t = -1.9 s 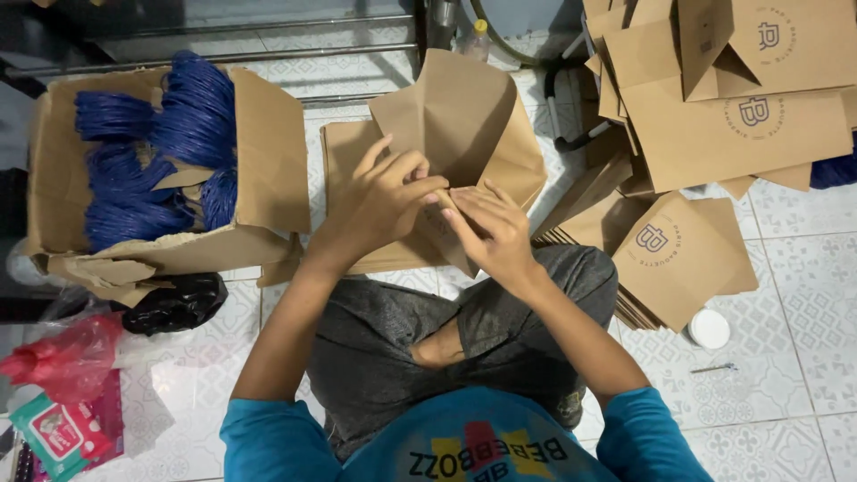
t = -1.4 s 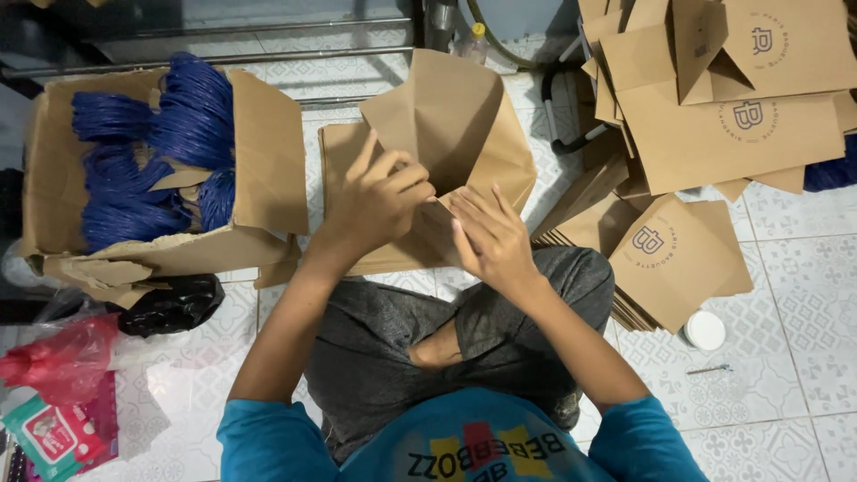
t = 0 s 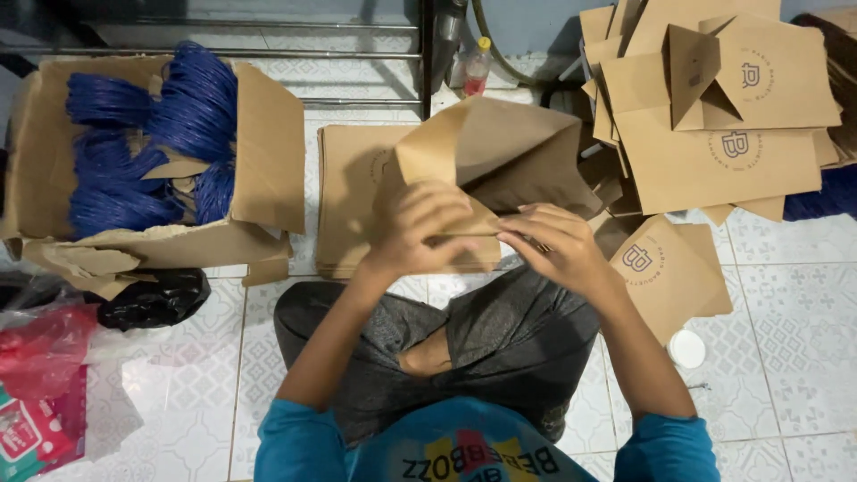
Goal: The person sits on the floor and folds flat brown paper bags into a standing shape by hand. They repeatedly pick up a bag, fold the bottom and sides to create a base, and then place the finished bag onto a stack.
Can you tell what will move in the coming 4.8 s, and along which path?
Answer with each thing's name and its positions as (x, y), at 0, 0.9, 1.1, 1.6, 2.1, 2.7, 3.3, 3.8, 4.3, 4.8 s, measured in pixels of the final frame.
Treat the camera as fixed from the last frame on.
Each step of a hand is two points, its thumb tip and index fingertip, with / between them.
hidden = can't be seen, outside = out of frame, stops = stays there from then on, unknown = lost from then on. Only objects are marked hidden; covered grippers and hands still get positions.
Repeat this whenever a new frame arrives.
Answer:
brown paper bag with logo: (493, 181) (478, 193) (474, 189) (495, 182) (489, 186) (463, 183) (453, 185) (454, 187) (475, 178) (477, 172)
left hand: (481, 246)/(477, 215) (385, 226)/(402, 222) (384, 176)/(369, 145) (474, 208)/(464, 199) (449, 220)/(430, 202) (453, 240)/(447, 211) (440, 245)/(439, 236) (442, 259)/(439, 249) (435, 183)/(444, 162) (455, 208)/(465, 188)
right hand: (498, 241)/(494, 228) (516, 296)/(517, 229) (516, 242)/(524, 245) (498, 218)/(493, 206) (502, 246)/(502, 226) (500, 233)/(508, 221) (488, 239)/(487, 233) (508, 245)/(492, 236) (527, 213)/(522, 206) (454, 215)/(459, 205)

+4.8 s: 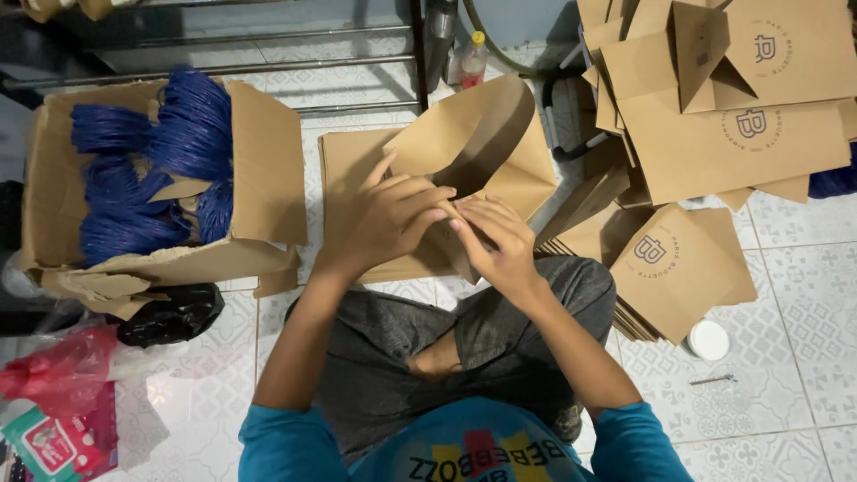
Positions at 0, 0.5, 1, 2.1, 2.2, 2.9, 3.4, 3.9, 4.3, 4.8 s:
brown paper bag with logo: (469, 177) (464, 176) (458, 178) (446, 175) (442, 173) (453, 200) (478, 199) (445, 228) (429, 246) (419, 252)
left hand: (448, 214)/(457, 194) (441, 200)/(433, 198) (428, 189)/(419, 181) (466, 231)/(466, 215) (462, 229)/(465, 215) (434, 232)/(432, 223) (464, 266)/(435, 199) (478, 278)/(458, 200) (481, 274)/(461, 203) (466, 276)/(458, 210)
right hand: (447, 221)/(452, 211) (455, 222)/(452, 215) (446, 274)/(431, 265) (476, 233)/(469, 220) (470, 230)/(464, 225) (494, 217)/(494, 219) (583, 216)/(581, 196) (485, 226)/(487, 216) (484, 232)/(479, 223) (469, 265)/(476, 229)

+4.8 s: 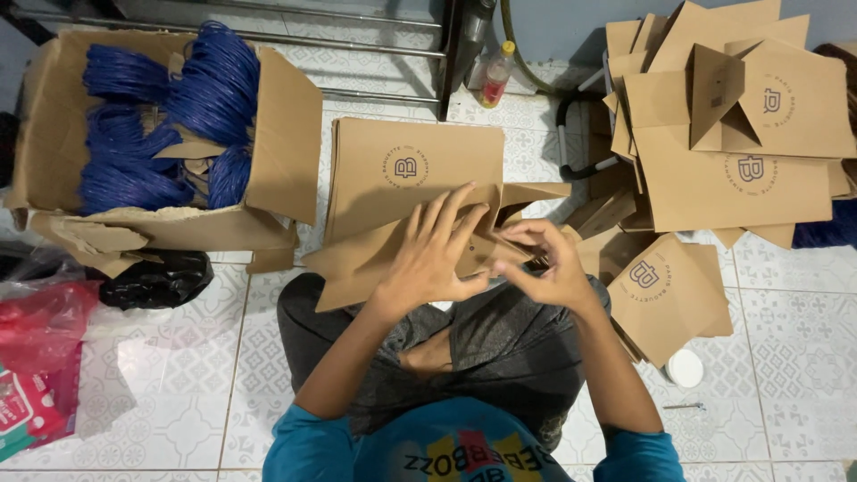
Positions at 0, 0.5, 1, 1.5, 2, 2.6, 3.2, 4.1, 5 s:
brown paper bag with logo: (442, 244) (451, 258) (453, 241) (448, 251) (438, 192) (437, 220) (432, 225) (423, 243) (425, 142)
left hand: (483, 274)/(487, 208) (475, 242)/(494, 237) (472, 242)/(479, 239) (482, 207)/(483, 208) (432, 270)/(461, 255) (427, 253)/(441, 210) (455, 272)/(474, 190) (457, 257)/(474, 207) (440, 175)/(433, 147)
right hand: (490, 263)/(503, 229) (492, 252)/(495, 208) (495, 256)/(500, 233) (503, 220)/(505, 229) (527, 180)/(520, 187) (543, 214)/(530, 205) (484, 233)/(486, 225) (471, 270)/(480, 244) (546, 172)/(532, 180)

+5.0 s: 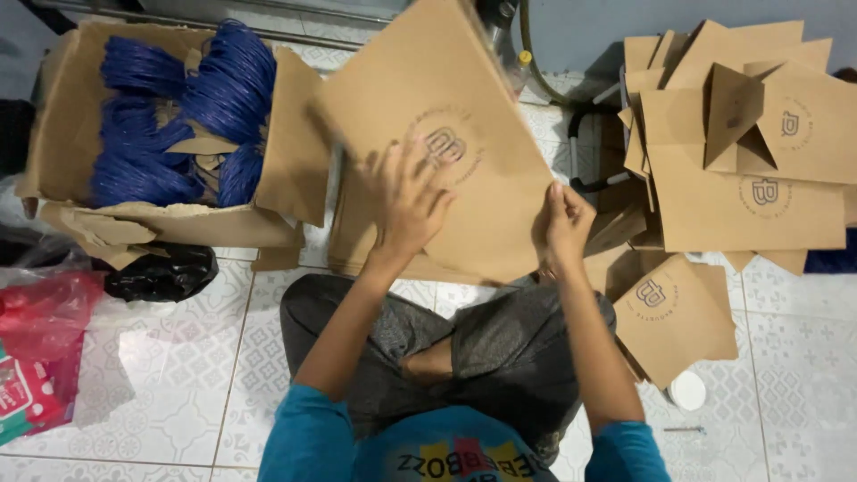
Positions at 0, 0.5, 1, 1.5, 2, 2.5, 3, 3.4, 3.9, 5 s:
brown paper bag with logo: (442, 154) (435, 195) (436, 194) (435, 193) (433, 196) (432, 195) (434, 200) (434, 195) stops
left hand: (456, 189)/(451, 160) (403, 236)/(413, 222) (396, 254)/(402, 230) (395, 224)/(398, 213) (409, 217)/(415, 208) (420, 216)/(412, 210) (414, 211)/(416, 190) (412, 235)/(420, 217) (408, 209)/(405, 208) (414, 239)/(412, 224)
right hand: (561, 190)/(547, 198) (454, 245)/(452, 222) (472, 251)/(461, 226) (471, 223)/(476, 227) (460, 224)/(453, 196) (421, 222)/(438, 189) (452, 210)/(447, 180) (440, 230)/(427, 207) (460, 212)/(458, 207) (452, 243)/(461, 243)

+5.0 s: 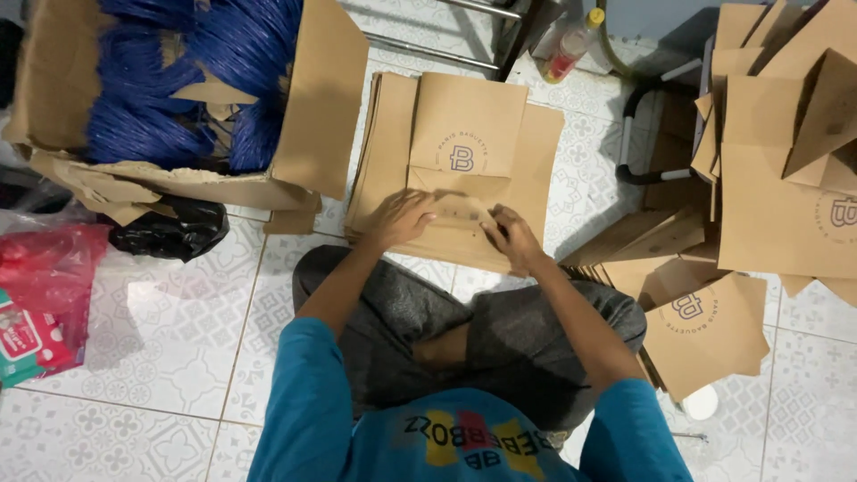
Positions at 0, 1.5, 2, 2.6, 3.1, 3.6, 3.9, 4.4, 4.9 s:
brown paper bag with logo: (463, 163) (465, 154) (484, 194) outside outside (726, 331) (704, 301) (701, 308) (693, 301)
left hand: (436, 216)/(435, 198) (445, 186)/(433, 177) (458, 219)/(435, 180) (656, 270)/(643, 221) (644, 271)/(654, 252) (668, 290)/(647, 265) (632, 248)/(639, 240) (660, 288)/(653, 242) (608, 287)/(661, 250)
right hand: (477, 225)/(486, 225) (465, 186)/(500, 167) (473, 230)/(537, 188) (787, 407)/outside (799, 462)/outside (684, 313)/(694, 369) (663, 347)/(664, 351) (651, 373)/(704, 361) (645, 358)/(684, 354)

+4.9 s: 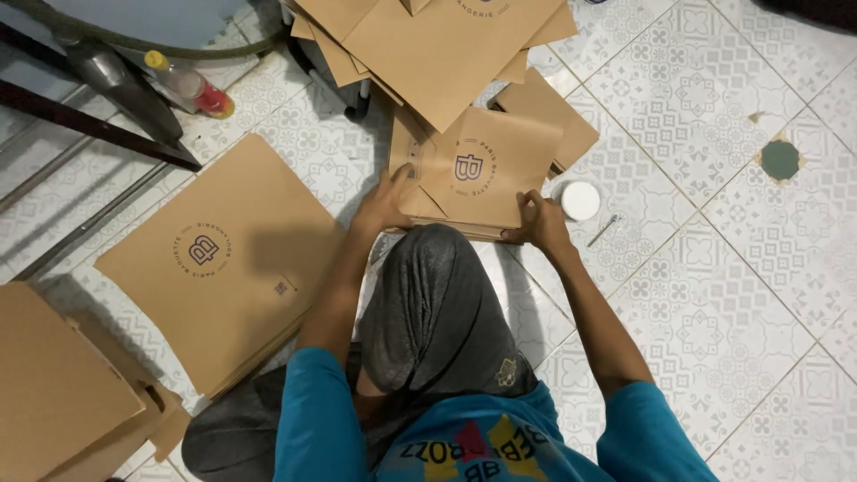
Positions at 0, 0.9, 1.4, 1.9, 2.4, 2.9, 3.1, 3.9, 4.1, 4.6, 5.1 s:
brown paper bag with logo: (478, 169) (476, 175) (478, 171) (473, 181) (466, 181) (464, 174) (461, 172) (468, 171) (457, 176) (435, 217) (435, 217)
stack of folded brown paper bags: (471, 190) (470, 194) (472, 193) (467, 197) (464, 195) (464, 191) (462, 188) (473, 191) (464, 195) (436, 232) (436, 232)
left hand: (410, 231)/(412, 165) (406, 226)/(409, 181) (422, 234)/(414, 180) (404, 239)/(411, 184) (434, 219)/(403, 190) (440, 203)/(444, 169) (448, 210)/(441, 173) (438, 184)/(413, 144) (434, 179)/(416, 146) (208, 324)/(180, 323) (215, 340)/(187, 345)
right hand: (502, 237)/(523, 203) (511, 244)/(527, 201) (525, 242)/(536, 194) (516, 251)/(527, 212) (492, 239)/(509, 213) (442, 175)/(456, 129) (439, 178)/(455, 137) (433, 127)/(446, 118) (425, 121)/(438, 121) (343, 247)/(348, 225) (322, 232)/(331, 210)

